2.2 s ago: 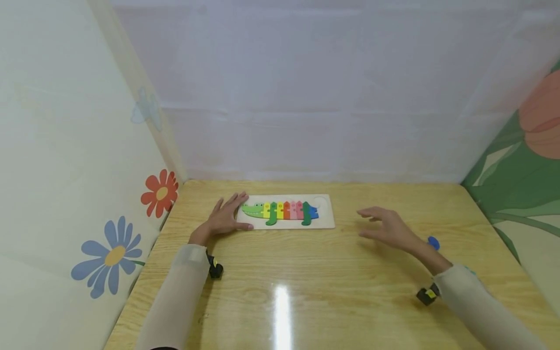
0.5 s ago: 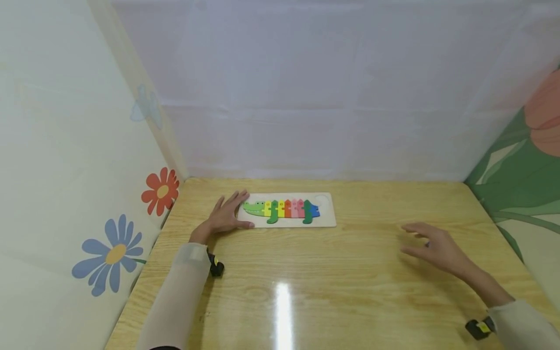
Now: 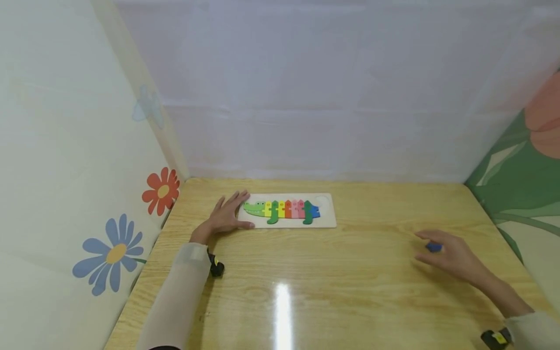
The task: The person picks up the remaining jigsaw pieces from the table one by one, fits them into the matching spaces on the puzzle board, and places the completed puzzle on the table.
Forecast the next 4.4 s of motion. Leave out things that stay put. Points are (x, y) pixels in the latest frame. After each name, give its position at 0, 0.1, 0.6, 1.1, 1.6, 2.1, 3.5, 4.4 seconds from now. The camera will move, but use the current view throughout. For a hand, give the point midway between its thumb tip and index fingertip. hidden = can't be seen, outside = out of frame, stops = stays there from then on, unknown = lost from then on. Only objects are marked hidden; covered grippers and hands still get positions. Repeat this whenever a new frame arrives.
right hand: (407, 247) (409, 248) (422, 254) (430, 258) (441, 265) (448, 270) stops

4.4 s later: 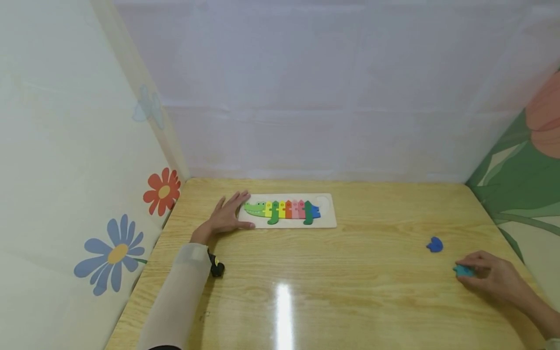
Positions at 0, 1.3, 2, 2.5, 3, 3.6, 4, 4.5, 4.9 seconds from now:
light blue jigsaw piece: (465, 271) (451, 253) (438, 243) (429, 237) (417, 233) (405, 229) (396, 225) (391, 221) (384, 219)
right hand: (448, 273) (439, 256) (426, 245) (417, 240) (407, 235) (392, 230) (384, 226) (378, 222) (372, 221)

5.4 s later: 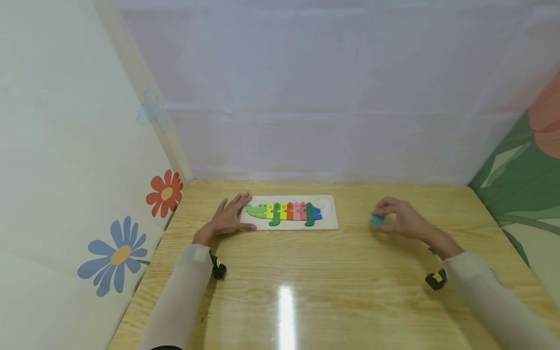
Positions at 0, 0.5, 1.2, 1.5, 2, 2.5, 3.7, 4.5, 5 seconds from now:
light blue jigsaw piece: (377, 220) (369, 217) (356, 213) (350, 212) (344, 213) (337, 213) (327, 211) stops
right hand: (365, 221) (356, 219) (344, 215) (338, 215) (332, 215) (325, 215) (314, 213) stops

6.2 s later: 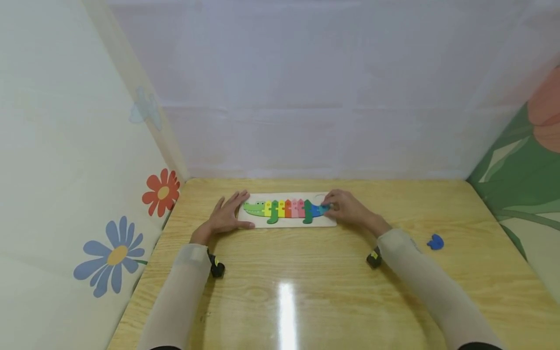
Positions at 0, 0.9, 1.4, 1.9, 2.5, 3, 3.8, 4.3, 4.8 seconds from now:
right hand: (313, 210) (320, 208) (328, 209) (336, 211) (347, 213) (357, 214) (375, 217) (389, 219) (402, 221)

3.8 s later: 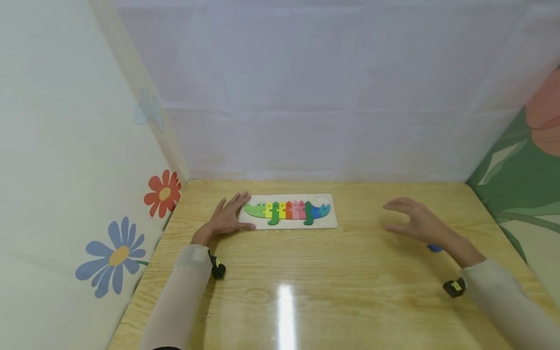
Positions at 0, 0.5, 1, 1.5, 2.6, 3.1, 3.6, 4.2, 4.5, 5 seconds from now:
right hand: (376, 218) (390, 221) (402, 223) (411, 226) (425, 241) (426, 245) stops

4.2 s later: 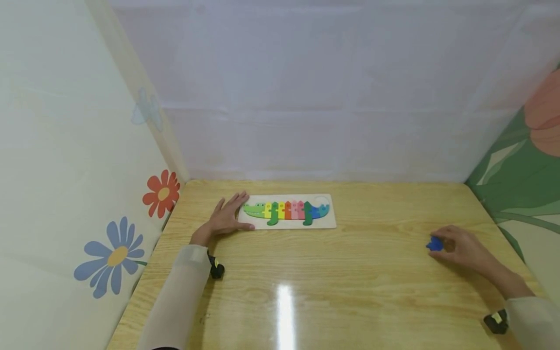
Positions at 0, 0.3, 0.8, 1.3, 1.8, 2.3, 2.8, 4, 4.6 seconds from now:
dark blue jigsaw piece: (435, 244) (435, 243) (435, 243) (434, 240) (431, 234) (426, 227) (422, 222) (409, 214) (402, 210)
right hand: (422, 247) (421, 246) (421, 245) (421, 242) (418, 236) (413, 229) (410, 224) (395, 216) (388, 211)

